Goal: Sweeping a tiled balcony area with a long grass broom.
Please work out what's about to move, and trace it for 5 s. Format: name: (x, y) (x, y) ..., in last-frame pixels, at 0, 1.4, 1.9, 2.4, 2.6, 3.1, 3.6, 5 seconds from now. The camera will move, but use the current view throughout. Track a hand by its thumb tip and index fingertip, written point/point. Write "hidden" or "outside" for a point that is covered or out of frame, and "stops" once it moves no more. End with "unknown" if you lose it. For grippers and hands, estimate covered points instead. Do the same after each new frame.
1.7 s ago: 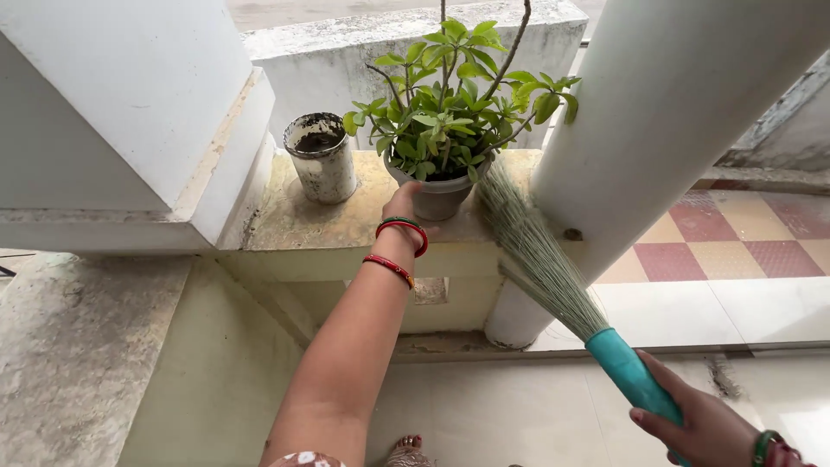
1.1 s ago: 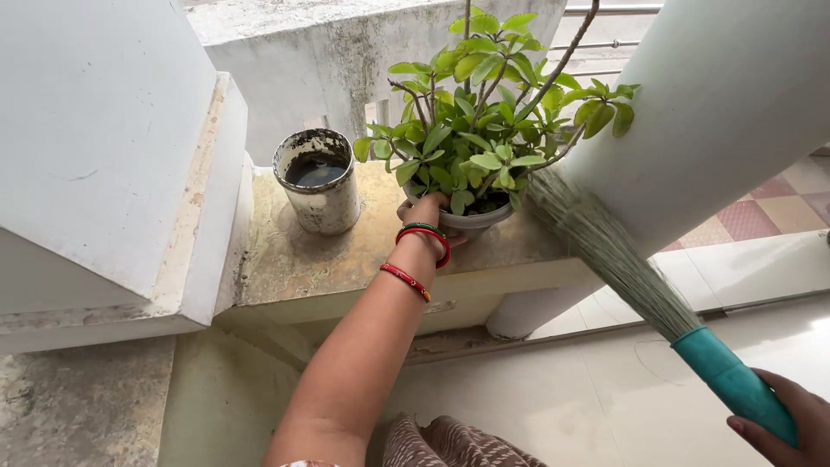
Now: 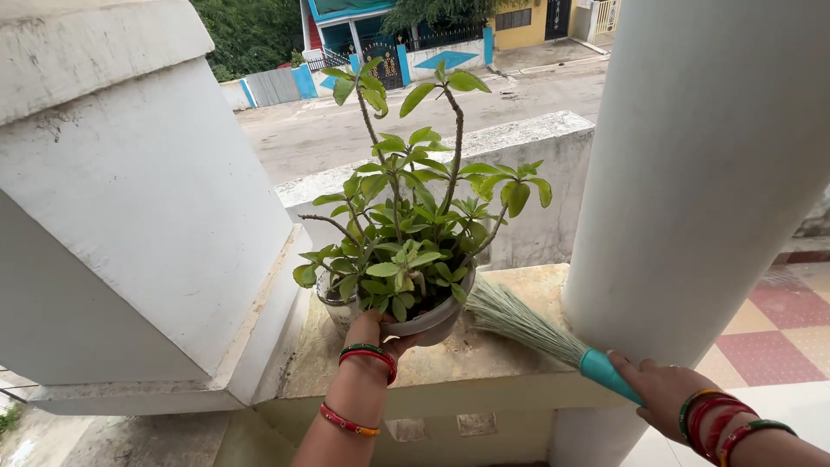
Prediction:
grass broom with turquoise handle: (581, 358) hidden hidden hidden outside (477, 391) (505, 389) hidden
leafy plant in grey pot: (405, 275) (480, 260) (468, 272) stops
dirty white can: (336, 305) (336, 305) (350, 285) (356, 298) (342, 319) (304, 321) (318, 287) (325, 298)
left hand: (380, 309)/(390, 312) (460, 287)/(457, 282) (360, 282)/(350, 305) (348, 308)/(323, 298) (323, 336)/(301, 319) (274, 339)/(262, 310) (299, 295)/(274, 286) (284, 392)/(250, 400)

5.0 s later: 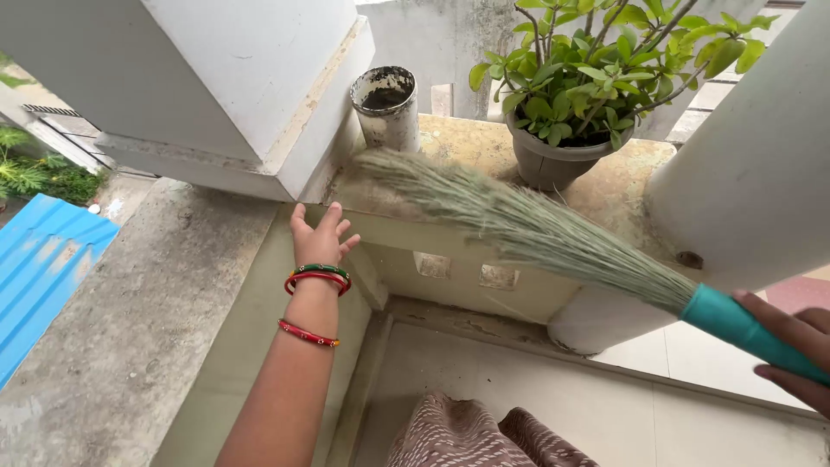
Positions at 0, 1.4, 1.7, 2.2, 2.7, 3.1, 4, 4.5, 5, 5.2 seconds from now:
grass broom with turquoise handle: hidden (516, 395) outside outside (411, 413) outside outside outside (301, 331) (340, 290)
left hand: (338, 204)/(303, 203) outside outside outside outside outside outside outside outside outside

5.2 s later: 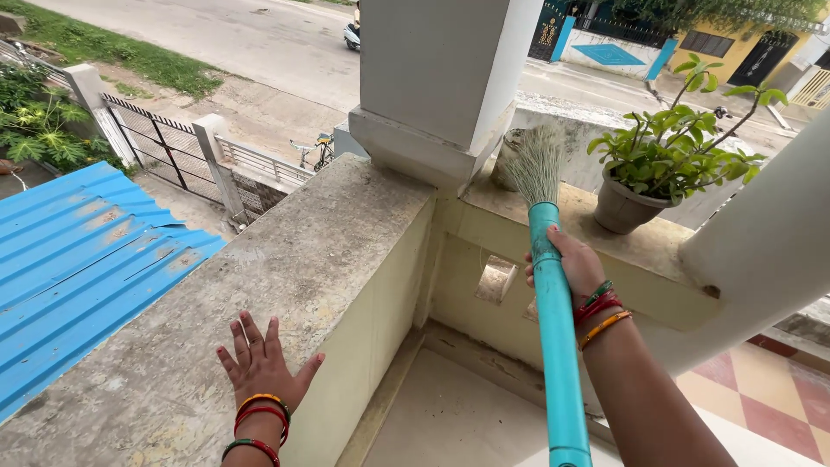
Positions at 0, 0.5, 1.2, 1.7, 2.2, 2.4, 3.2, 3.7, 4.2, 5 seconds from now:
grass broom with turquoise handle: (542, 204) (543, 182) (552, 145) (546, 363) (390, 256) (337, 250) (383, 278) (413, 287) (636, 370) (600, 330)
right hand: (549, 233)/(533, 251) (553, 215)/(542, 214) (554, 191)/(562, 164) (582, 423)/(579, 376) (399, 275)/(380, 287) (353, 273)/(338, 284) (385, 309)/(362, 315) (432, 324)/(413, 327) (650, 417)/(650, 391) (621, 383)/(633, 332)

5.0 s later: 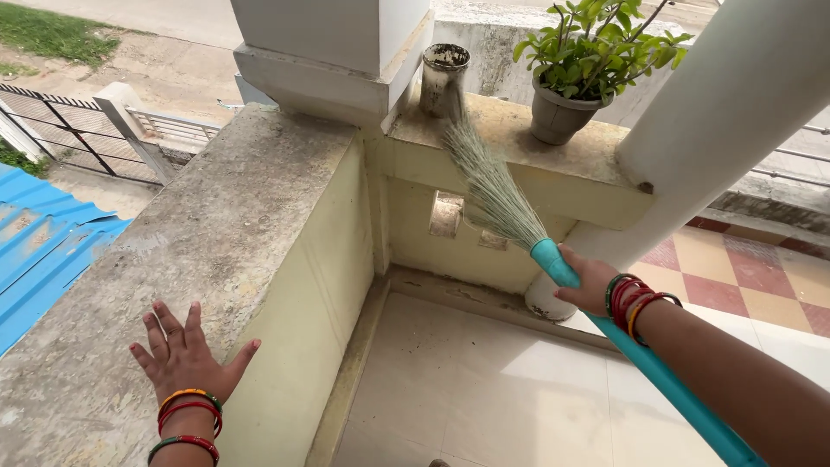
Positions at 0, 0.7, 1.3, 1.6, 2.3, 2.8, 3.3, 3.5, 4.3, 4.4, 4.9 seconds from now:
grass broom with turquoise handle: (538, 243) (653, 324) (726, 363) (662, 352) (642, 315) (532, 359) (490, 302) (514, 325) (411, 306) (441, 318) (430, 309)
left hand: (259, 344)/(191, 303) (253, 348)/(187, 304) (253, 347)/(187, 305) (250, 349)/(181, 307) (259, 347)/(190, 302) (264, 349)/(198, 304) (264, 351)/(192, 307) (266, 352)/(196, 304) (275, 352)/(204, 299) stops
right hand: (561, 289)/(570, 238) (665, 383)/(689, 345) (725, 428)/(758, 382) (677, 417)/(702, 371) (659, 380)/(673, 331) (546, 404)/(561, 372) (487, 340)/(503, 320) (497, 362)/(519, 351) (415, 353)/(431, 315) (439, 358)/(460, 327) (423, 348)/(450, 324)

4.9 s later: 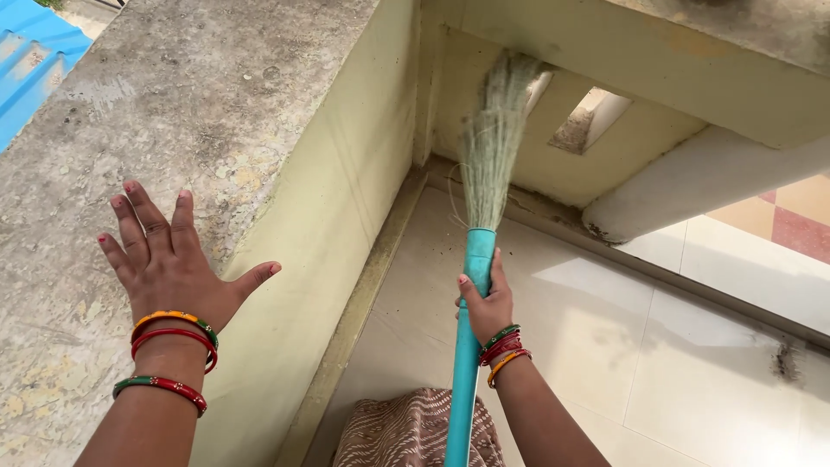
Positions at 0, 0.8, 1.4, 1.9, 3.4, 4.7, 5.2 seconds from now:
grass broom with turquoise handle: (482, 228) (593, 291) (601, 279) (655, 279) (552, 266) (463, 236) (428, 246)
left hand: (278, 269)/(177, 187) (272, 267)/(166, 188) (582, 352)/(525, 331) (643, 433)/(608, 371) (360, 140)/(346, 74) (353, 139)/(347, 69) (350, 140)/(331, 84)
right hand: (468, 277)/(505, 249) (563, 315)/(598, 310) (597, 304)/(591, 303) (625, 381)/(607, 367) (550, 315)/(551, 320) (483, 276)/(496, 268) (431, 290)/(436, 293)

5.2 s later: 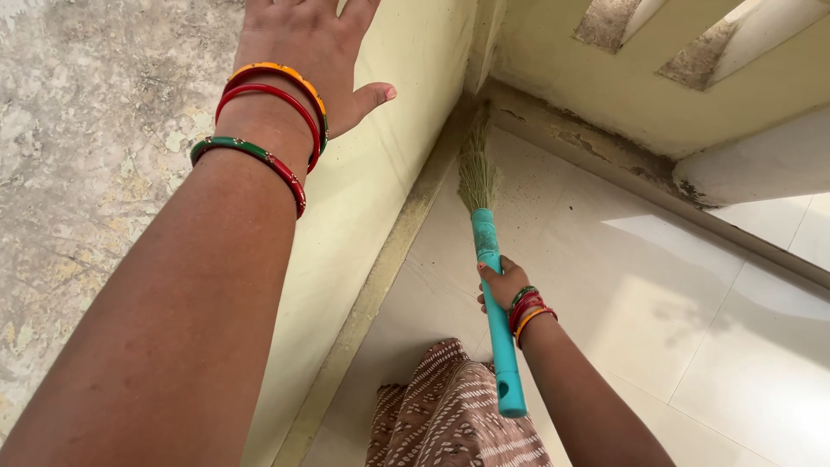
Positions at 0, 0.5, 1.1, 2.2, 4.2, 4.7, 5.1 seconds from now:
grass broom with turquoise handle: (481, 211) (472, 218) (501, 207) (587, 216) (510, 239) (527, 350) (495, 396)
right hand: (479, 266)/(485, 267) (471, 283)/(481, 275) (496, 260)/(510, 257) (578, 254)/(572, 261) (526, 315)/(547, 292) (581, 451)/(590, 408) outside/(595, 455)

